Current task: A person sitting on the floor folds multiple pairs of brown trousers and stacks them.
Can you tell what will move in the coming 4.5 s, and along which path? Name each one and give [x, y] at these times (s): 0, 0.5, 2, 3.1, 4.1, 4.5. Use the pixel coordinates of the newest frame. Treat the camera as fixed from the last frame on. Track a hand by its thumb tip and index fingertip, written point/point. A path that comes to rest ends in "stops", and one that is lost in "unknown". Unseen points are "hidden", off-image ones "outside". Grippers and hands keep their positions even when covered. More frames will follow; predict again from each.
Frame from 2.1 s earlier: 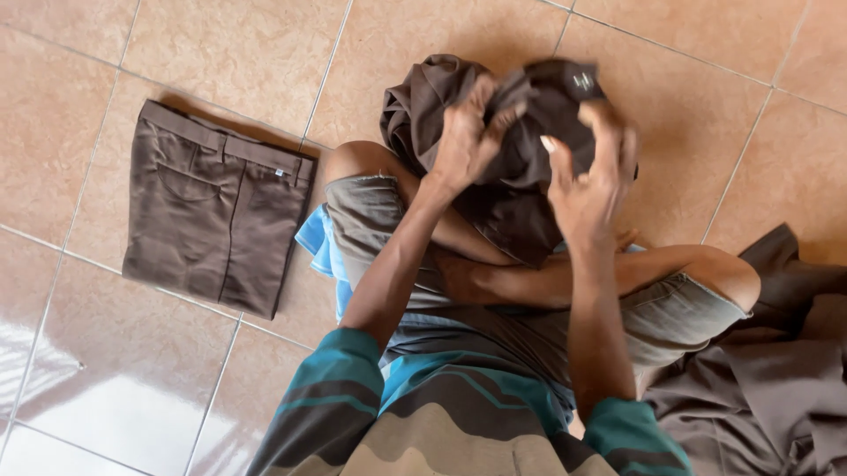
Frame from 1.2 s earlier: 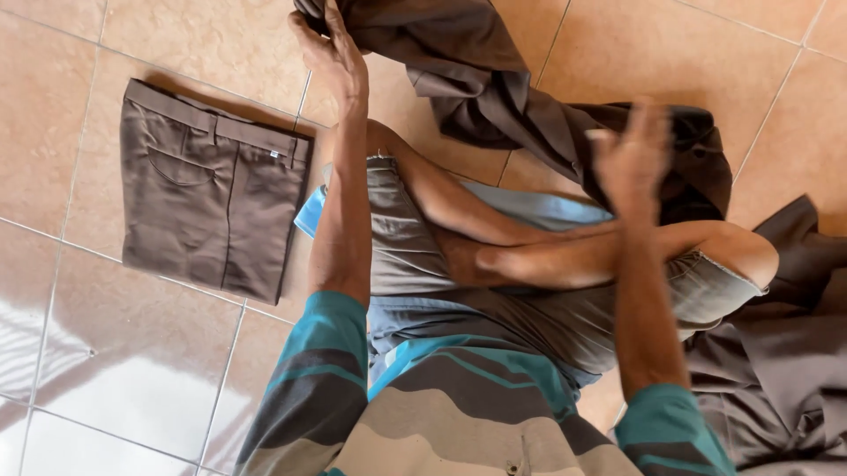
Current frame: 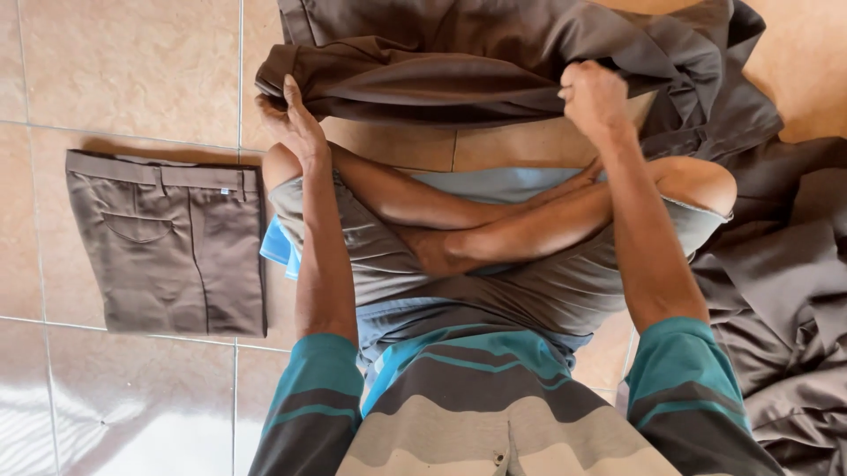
brown trousers: [529, 59] [502, 57] [472, 53] [450, 68] [446, 11] [444, 56]
left hand: [285, 81]/[281, 84] [257, 76]/[251, 77] [247, 80]/[232, 71] [443, 140]/[442, 155] outside [335, 102]/[285, 104]
right hand: [569, 89]/[568, 87] [542, 121]/[542, 100] [595, 78]/[590, 61] [461, 130]/[456, 128] [617, 21]/[614, 4] [507, 146]/[505, 148]

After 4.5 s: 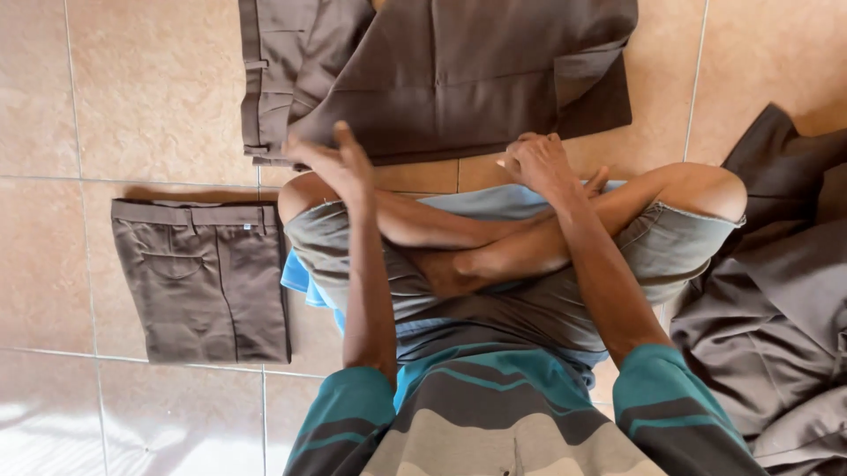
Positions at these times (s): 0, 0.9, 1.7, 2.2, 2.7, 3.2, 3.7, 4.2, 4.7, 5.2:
brown trousers: [443, 79] [403, 72] [414, 75] [406, 97] [408, 97] [416, 73] [412, 76] [405, 73] [404, 80] [409, 85]
left hand: [341, 128]/[295, 132] [384, 152]/[361, 113] [383, 136]/[369, 116] [381, 142]/[385, 141] [392, 158]/[392, 161] [378, 129]/[359, 112] [375, 131]/[354, 100] [376, 122]/[345, 100] [380, 125]/[347, 101] [392, 131]/[378, 109]
right hand: [509, 160]/[508, 162] [563, 116]/[571, 110] [597, 102]/[621, 101] [588, 103]/[601, 101] [594, 101]/[604, 104] [604, 94]/[618, 91] [598, 73]/[601, 78] [598, 79]/[607, 87] [549, 105]/[546, 81] [602, 91]/[607, 93]

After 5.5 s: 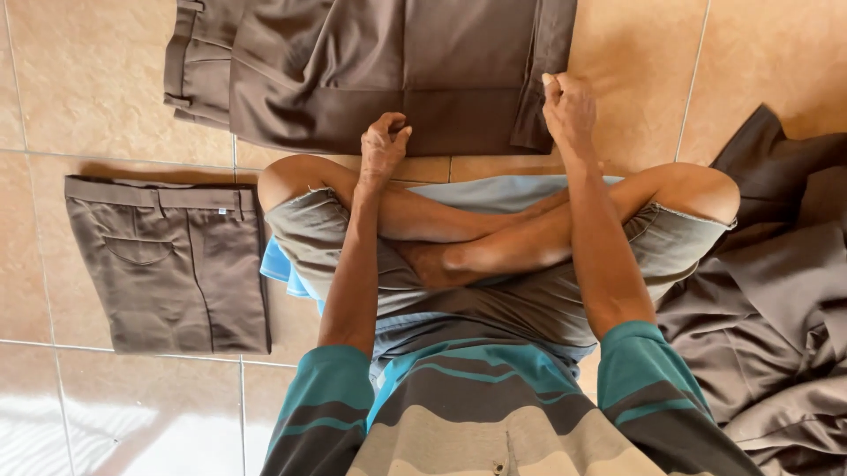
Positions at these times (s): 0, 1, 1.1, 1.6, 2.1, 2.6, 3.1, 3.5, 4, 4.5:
brown trousers: [377, 73] [377, 78] [369, 80] [357, 83] [388, 87] [344, 81] [417, 76] stops
left hand: [407, 132]/[403, 119] [449, 114]/[445, 112] [494, 116]/[480, 117] [445, 115]/[437, 116] [519, 128]/[510, 116] [318, 118]/[312, 113] [433, 126]/[420, 119] [424, 103]/[419, 98] [413, 109]/[409, 111] [407, 102]/[407, 108]
right hand: [549, 80]/[554, 87] [526, 102]/[531, 93] [512, 109]/[520, 95] [515, 98]/[528, 101] [591, 99]/[599, 115] [485, 100]/[494, 104] [609, 90]/[624, 95] [596, 95]/[623, 98] [585, 93]/[596, 66] [588, 93]/[615, 93]

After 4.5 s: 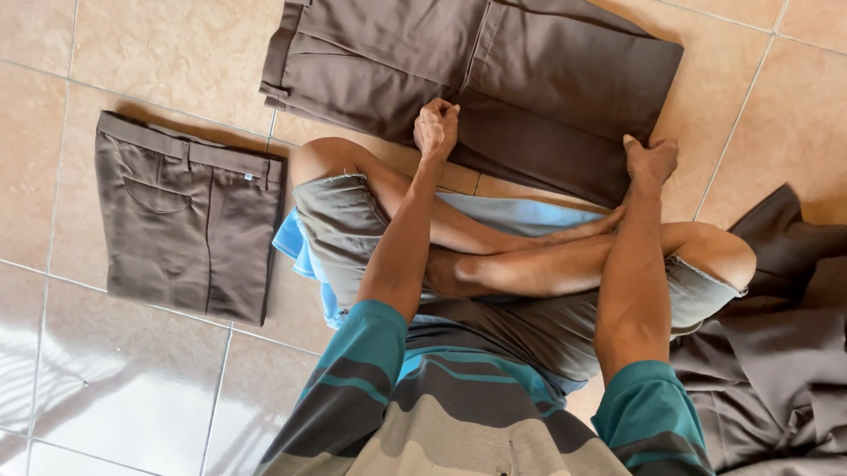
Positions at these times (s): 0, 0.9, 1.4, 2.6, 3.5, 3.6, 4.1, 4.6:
brown trousers: [470, 86] [491, 94] [513, 90] [499, 86] [505, 88] [478, 111] [500, 70] [507, 80]
left hand: [456, 109]/[455, 114] [469, 122]/[473, 101] [529, 151]/[528, 144] [452, 139]/[431, 105] [485, 54]/[483, 41] [517, 54]/[521, 35] [497, 158]/[505, 152] [451, 138]/[422, 127]
right hand: [630, 136]/[656, 142] [675, 131]/[678, 128] outside/[663, 29] [526, 132]/[560, 106] [583, 43]/[567, 34] outside [611, 118]/[566, 119] [512, 147]/[517, 159]

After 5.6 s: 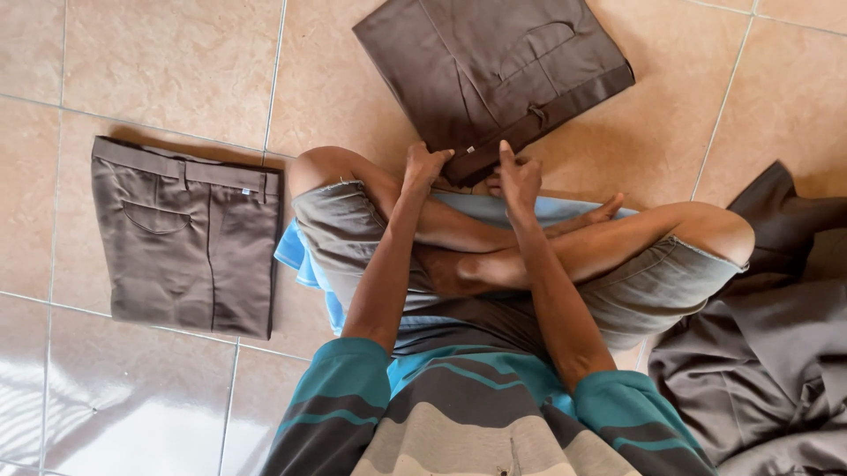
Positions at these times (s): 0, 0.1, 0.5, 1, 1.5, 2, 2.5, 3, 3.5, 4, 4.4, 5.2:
brown trousers: [490, 69] [490, 70] [539, 67] [525, 86] [525, 75] [521, 79] [484, 65] [487, 67] [488, 72] [483, 68] [483, 68] [479, 77]
left hand: [462, 153]/[429, 146] [459, 155]/[428, 147] [424, 133]/[411, 134] [474, 196]/[460, 183] [410, 52]/[397, 61] [444, 127]/[433, 145] [387, 101]/[372, 84] [434, 127]/[391, 86] [429, 131]/[404, 89] [432, 130]/[409, 86] [432, 128]/[409, 85] [414, 112]/[400, 88]
right hand: [503, 144]/[512, 161] [504, 142]/[505, 157] [626, 122]/[658, 102] [587, 131]/[606, 98] [475, 212]/[468, 196] [479, 212]/[465, 198] [518, 157]/[522, 155] [574, 116]/[580, 117] [567, 113]/[572, 113] [514, 123]/[543, 90] [544, 114]/[589, 93] [550, 118]/[577, 100]

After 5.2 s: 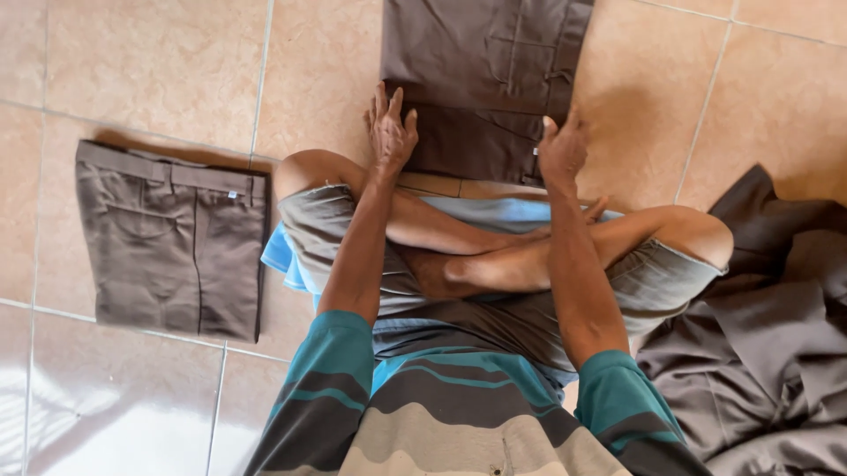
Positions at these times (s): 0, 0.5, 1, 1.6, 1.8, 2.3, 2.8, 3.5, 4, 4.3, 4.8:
brown trousers: [479, 79] [486, 83] [487, 83] [487, 82] [487, 82] [487, 82] [487, 82] [482, 89] [488, 80] [491, 82] [486, 105]
left hand: [413, 114]/[400, 90] [393, 110]/[389, 90] [404, 114]/[391, 82] [405, 115]/[401, 82] [407, 117]/[402, 83] [403, 119]/[397, 82] [409, 114]/[403, 81] [386, 97]/[378, 98] [397, 89]/[377, 89] [401, 88]/[379, 88] [404, 86]/[376, 84]
right hand: [550, 121]/[577, 103] [551, 120]/[572, 105] [562, 121]/[576, 127] [534, 115]/[576, 87] [532, 120]/[566, 90] [539, 117]/[565, 96] [545, 119]/[567, 99] [561, 118]/[571, 122] [561, 109]/[571, 124] [558, 110]/[567, 124] [568, 105]/[578, 125]

